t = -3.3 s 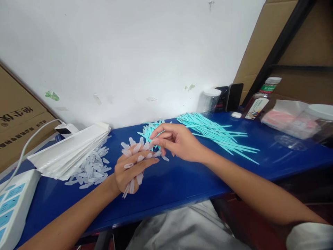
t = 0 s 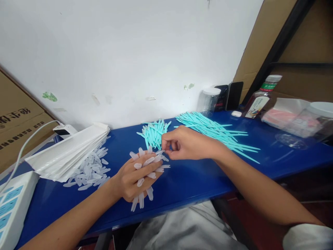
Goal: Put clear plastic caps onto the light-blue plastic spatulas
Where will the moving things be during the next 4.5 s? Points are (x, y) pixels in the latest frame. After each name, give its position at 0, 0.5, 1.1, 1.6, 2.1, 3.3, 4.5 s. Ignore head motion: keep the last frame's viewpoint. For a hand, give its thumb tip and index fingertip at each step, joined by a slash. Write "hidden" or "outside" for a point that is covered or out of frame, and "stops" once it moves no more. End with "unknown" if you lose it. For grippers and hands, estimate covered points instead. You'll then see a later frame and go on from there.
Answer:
bunch of clear plastic caps: (147, 172) (148, 171) (146, 169) (146, 168) (148, 169) (139, 152) (139, 151)
left hand: (151, 182)/(161, 175) (152, 179)/(162, 173) (149, 186)/(161, 171) (151, 182)/(162, 170) (151, 183)/(162, 171) (142, 161)/(153, 156) (143, 160)/(152, 160)
right hand: (171, 154)/(168, 155) (163, 153)/(160, 155) (161, 150)/(158, 150) (165, 147)/(160, 147) (160, 149)/(155, 149) (193, 122)/(195, 120) (176, 116)/(176, 113)

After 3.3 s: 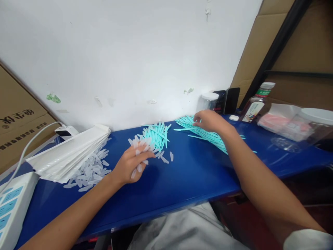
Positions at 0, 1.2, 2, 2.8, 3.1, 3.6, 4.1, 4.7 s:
light-blue plastic spatula: hidden (165, 125) (158, 135) (159, 142) (149, 133) (145, 130) stops
left hand: (144, 162)/(154, 157) (145, 160)/(153, 161) (146, 160)/(151, 165) (148, 165)/(149, 171) (145, 158)/(146, 165) (143, 156)/(148, 161) (143, 156)/(149, 164) (145, 157)/(149, 166)
right hand: (192, 125)/(194, 123) (176, 119)/(176, 116) (171, 123)/(171, 126) (164, 140)/(162, 138) (176, 121)/(173, 123) (191, 132)/(191, 131) (176, 125)/(174, 127) (173, 126)/(171, 128)

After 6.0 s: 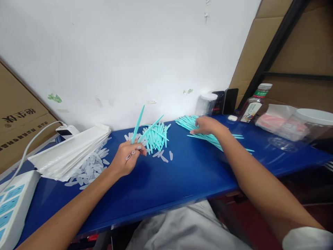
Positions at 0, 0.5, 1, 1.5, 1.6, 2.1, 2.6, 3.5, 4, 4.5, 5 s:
bunch of clear plastic caps: (134, 144) (133, 143) (129, 142) (129, 141) (129, 142) (128, 141) (129, 141) (127, 138) (127, 138) (128, 139) (130, 141)
light-blue plastic spatula: (138, 124) (138, 124) (134, 121) (138, 123) (138, 124) (141, 127) (143, 128) (143, 125) (143, 125) (144, 126) (148, 130)
light-blue plastic spatula: (151, 128) (150, 128) (143, 126) (143, 129) (143, 129) hidden hidden (146, 126) hidden hidden hidden
light-blue plastic spatula: hidden hidden (163, 133) (152, 141) (152, 141) (148, 147) (145, 152) (158, 155) (158, 155) (159, 156) (162, 164)
light-blue plastic spatula: hidden hidden (181, 128) hidden hidden hidden hidden (148, 146) (148, 148) (148, 148) (147, 154)
left hand: (138, 149)/(144, 156) (139, 149)/(144, 155) (136, 145)/(141, 152) (137, 147)/(141, 152) (137, 147)/(140, 152) (136, 151)/(137, 154) (135, 154)/(138, 152) (136, 151)/(139, 149) (135, 152)/(138, 149) (136, 154)/(139, 150) (140, 158)/(142, 153)
right hand: (191, 131)/(196, 126) (193, 123)/(196, 126) (171, 131)/(171, 133) (164, 140)/(158, 140) (165, 140)/(158, 140) (162, 144)/(154, 145) (155, 152)/(150, 154) (161, 145)/(154, 147) (164, 144)/(153, 148) (163, 145)/(154, 148) (157, 154)/(150, 155)

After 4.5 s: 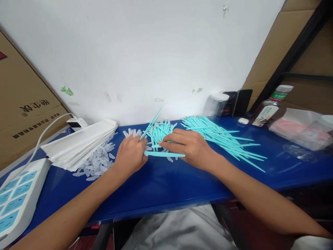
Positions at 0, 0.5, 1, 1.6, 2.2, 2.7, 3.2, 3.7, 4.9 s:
bunch of clear plastic caps: (134, 135) (137, 138) (134, 135) (139, 135) (139, 135) (138, 135) (137, 136) (147, 141) (145, 140)
light-blue plastic spatula: (151, 123) (155, 127) (151, 123) (154, 126) (153, 125) (152, 124) (144, 119) stops
light-blue plastic spatula: (164, 154) (167, 163) (166, 157) (156, 177) (155, 171) (153, 169) (135, 155) (104, 141) (107, 138)
light-blue plastic spatula: (155, 146) (153, 152) (158, 147) (168, 161) (166, 157) (164, 156) (155, 147) (132, 136) (134, 132)
light-blue plastic spatula: hidden hidden hidden hidden hidden hidden (184, 118) (174, 137) (166, 141)
light-blue plastic spatula: hidden hidden hidden hidden hidden hidden (190, 114) (179, 127) (172, 130)
left hand: (142, 151)/(145, 147) (146, 155)/(148, 151) (142, 151)/(145, 147) (144, 153)/(150, 151) (142, 153)/(149, 151) (142, 152)/(149, 151) (144, 145)/(148, 151) (146, 149)/(149, 156) (147, 149)/(148, 158)
right hand: (171, 144)/(161, 146) (164, 153)/(157, 153) (164, 147)/(161, 139) (200, 131)/(201, 129) (198, 131)/(203, 131) (200, 126)/(204, 126) (195, 121)/(199, 125) (189, 136)/(191, 138) (176, 139)/(177, 140)

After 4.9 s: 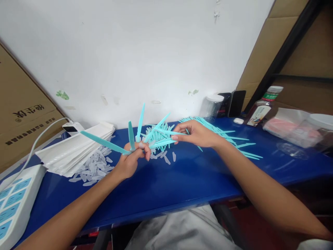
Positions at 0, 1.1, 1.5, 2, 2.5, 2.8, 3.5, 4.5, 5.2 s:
bunch of clear plastic caps: (143, 143) (146, 148) (147, 152) (146, 150) (139, 145) (136, 143) (131, 141) (130, 141) (135, 146)
light-blue plastic spatula: (141, 122) hidden hidden hidden (143, 128) (140, 126) (132, 122) (125, 119) (137, 122)
light-blue plastic spatula: (158, 126) (165, 150) (167, 160) (168, 159) (162, 148) (160, 146) (145, 125) (143, 117) (153, 121)
light-blue plastic spatula: (104, 142) (127, 134) (132, 133) (132, 129) (119, 126) (116, 126) (103, 125) (88, 134) (103, 140)
light-blue plastic spatula: (131, 135) (147, 130) (152, 133) (148, 129) (136, 123) (133, 123) (122, 118) (111, 123) (126, 130)
light-blue plastic spatula: (164, 143) (159, 138) (158, 144) (156, 144) (154, 128) (151, 126) (142, 120) (136, 118) (149, 127)
light-blue plastic spatula: (169, 132) (178, 128) (180, 126) (182, 125) (185, 123) (183, 125) (155, 138) (155, 129) (162, 136)
light-blue plastic spatula: hidden hidden hidden hidden (189, 135) (187, 133) (165, 129) (166, 138) (166, 144)
light-blue plastic spatula: (196, 142) (183, 153) stops
left hand: (144, 152)/(146, 161) (148, 154)/(150, 162) (149, 158)/(148, 167) (148, 157)/(147, 165) (143, 152)/(143, 158) (141, 150)/(142, 157) (137, 146)/(138, 152) (135, 146)/(142, 150) (143, 151)/(150, 156)
right hand: (173, 141)/(174, 142) (176, 129)/(160, 126) (170, 135)/(155, 135) (172, 133)/(154, 127) (180, 126)/(185, 102) (176, 128)/(179, 116) (174, 129)/(169, 129) (170, 136)/(171, 138) (163, 146)/(163, 146)

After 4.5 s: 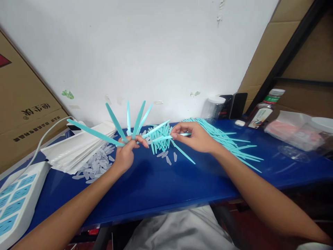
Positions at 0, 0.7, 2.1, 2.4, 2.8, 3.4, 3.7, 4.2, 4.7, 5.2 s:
bunch of clear plastic caps: (133, 140) (138, 145) (140, 147) stops
light-blue plastic spatula: (129, 118) (140, 121) (140, 119) (143, 121) (141, 121) (144, 122) (143, 122) (141, 121) stops
light-blue plastic spatula: (146, 117) (156, 121) (160, 122) (165, 125) (164, 124) (167, 126) (167, 125) (164, 124) stops
light-blue plastic spatula: (94, 132) (107, 138) (87, 144) (87, 148) (84, 150) (85, 153) (82, 155) (79, 156) (81, 156) (84, 169)
light-blue plastic spatula: (116, 122) (129, 130) (110, 135) (114, 140) (112, 142) (114, 144) (111, 145) (107, 146) (107, 144) (118, 156)
light-blue plastic spatula: (139, 118) (151, 127) (145, 132) (151, 138) (151, 137) (154, 140) (153, 140) (150, 140) (150, 139) (161, 143)
light-blue plastic spatula: (158, 128) (164, 136) (171, 144) (172, 149) (171, 149) (173, 152) (173, 153) (172, 151) (173, 153) (170, 149)
light-blue plastic spatula: (168, 138) (168, 144) (173, 158) (173, 165) (172, 165) (173, 169) (174, 169) (173, 168) (172, 172) (170, 166)
light-blue plastic spatula: (184, 153) (184, 153) (178, 134) (176, 136) (176, 136) (174, 139) (175, 139) (175, 137) (170, 142) (169, 139)
left hand: (138, 145)/(144, 149) (145, 150)/(152, 155) (144, 154)/(149, 162) (146, 157)/(149, 166) (145, 157)/(147, 166) (147, 158)/(147, 168) (147, 158)/(147, 169) (145, 158)/(147, 168) (145, 158)/(144, 169) (147, 155)/(146, 167)
right hand: (172, 136)/(173, 138) (165, 145)/(165, 145) (179, 138)/(174, 134) (178, 140)/(173, 136) (179, 139)/(175, 136) (176, 143)/(171, 140) (177, 141)/(173, 138) (177, 140)/(172, 137) (171, 141)/(166, 138) (203, 144)/(205, 140)

